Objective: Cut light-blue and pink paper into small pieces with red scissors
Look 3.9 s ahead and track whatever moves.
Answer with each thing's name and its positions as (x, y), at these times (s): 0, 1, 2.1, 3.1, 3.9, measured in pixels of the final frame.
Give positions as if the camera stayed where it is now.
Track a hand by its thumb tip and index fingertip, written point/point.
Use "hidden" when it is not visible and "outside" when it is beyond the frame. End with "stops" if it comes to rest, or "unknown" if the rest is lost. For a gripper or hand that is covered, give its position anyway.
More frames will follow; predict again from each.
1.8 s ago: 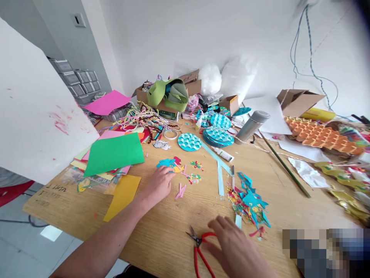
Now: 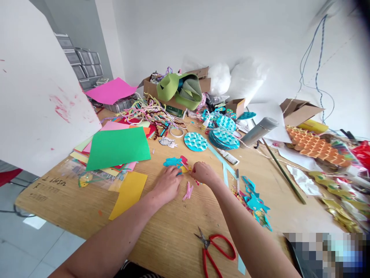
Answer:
left hand: (178, 182)/(185, 179) (179, 182)/(183, 178) (179, 182)/(186, 177) (179, 183)/(185, 177) (188, 192)/(189, 196)
right hand: (190, 172)/(191, 168) (193, 179)/(195, 184) (193, 176)/(191, 175) (191, 186)/(192, 191) (194, 174)/(194, 176)

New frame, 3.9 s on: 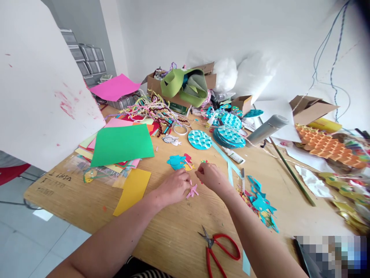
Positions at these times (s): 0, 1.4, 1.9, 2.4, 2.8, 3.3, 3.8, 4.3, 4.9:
red scissors: (216, 247) (216, 247) (216, 247) (216, 247) (216, 247) (215, 251) outside outside outside
light-blue paper strip: (246, 259) (246, 259) (246, 259) (246, 259) (246, 259) (246, 259) (246, 259) (246, 259) (251, 266)
bunch of thin pink paper strips: (193, 191) (193, 191) (193, 190) (192, 190) (195, 191) (196, 191) (198, 192) (199, 199) (196, 190)
left hand: (192, 190)/(193, 194) (193, 191)/(193, 192) (192, 193)/(194, 197) (187, 190)/(189, 198) (190, 194)/(193, 202) (194, 200)/(200, 198) (201, 201)/(204, 199) (205, 208)/(208, 205) outside
right hand: (198, 172)/(198, 175) (204, 193)/(200, 200) (201, 205)/(193, 199) (255, 254)/(251, 243) (232, 271)/(237, 251) (221, 266)/(214, 249) outside/(237, 275) outside outside

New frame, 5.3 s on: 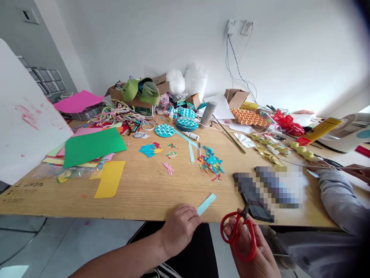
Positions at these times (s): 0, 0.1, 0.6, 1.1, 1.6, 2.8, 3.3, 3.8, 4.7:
red scissors: (240, 229) (236, 230) (228, 231) (193, 191) (174, 166) (169, 163) stops
light-blue paper strip: (206, 205) (206, 205) (198, 197) (184, 185) (171, 173) (154, 144) (154, 146) stops
left hand: (201, 221)/(203, 223) (200, 221)/(202, 223) (194, 207)/(200, 208) (173, 180)/(170, 178) (171, 169)/(171, 171) (156, 143)/(154, 146) (157, 145)/(155, 147) stops
right hand: (242, 225)/(240, 214) (238, 222)/(237, 216) (228, 221)/(230, 216) (192, 183)/(199, 182) (168, 162)/(176, 155) (161, 161)/(166, 170) (162, 164)/(168, 174) stops

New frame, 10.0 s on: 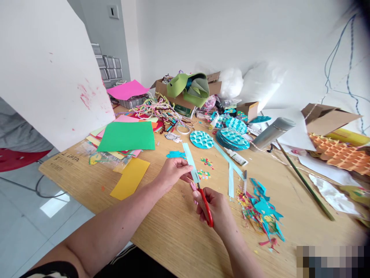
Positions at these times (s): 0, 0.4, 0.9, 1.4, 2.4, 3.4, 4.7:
light-blue paper strip: (191, 162) (192, 164) (192, 165) (192, 166) (194, 169) stops
left hand: (196, 167)/(192, 169) (197, 169)/(194, 171) (197, 169)/(194, 172) (198, 170)/(195, 174) (198, 172)/(194, 175) (197, 171)/(192, 174) (198, 173)/(194, 177)

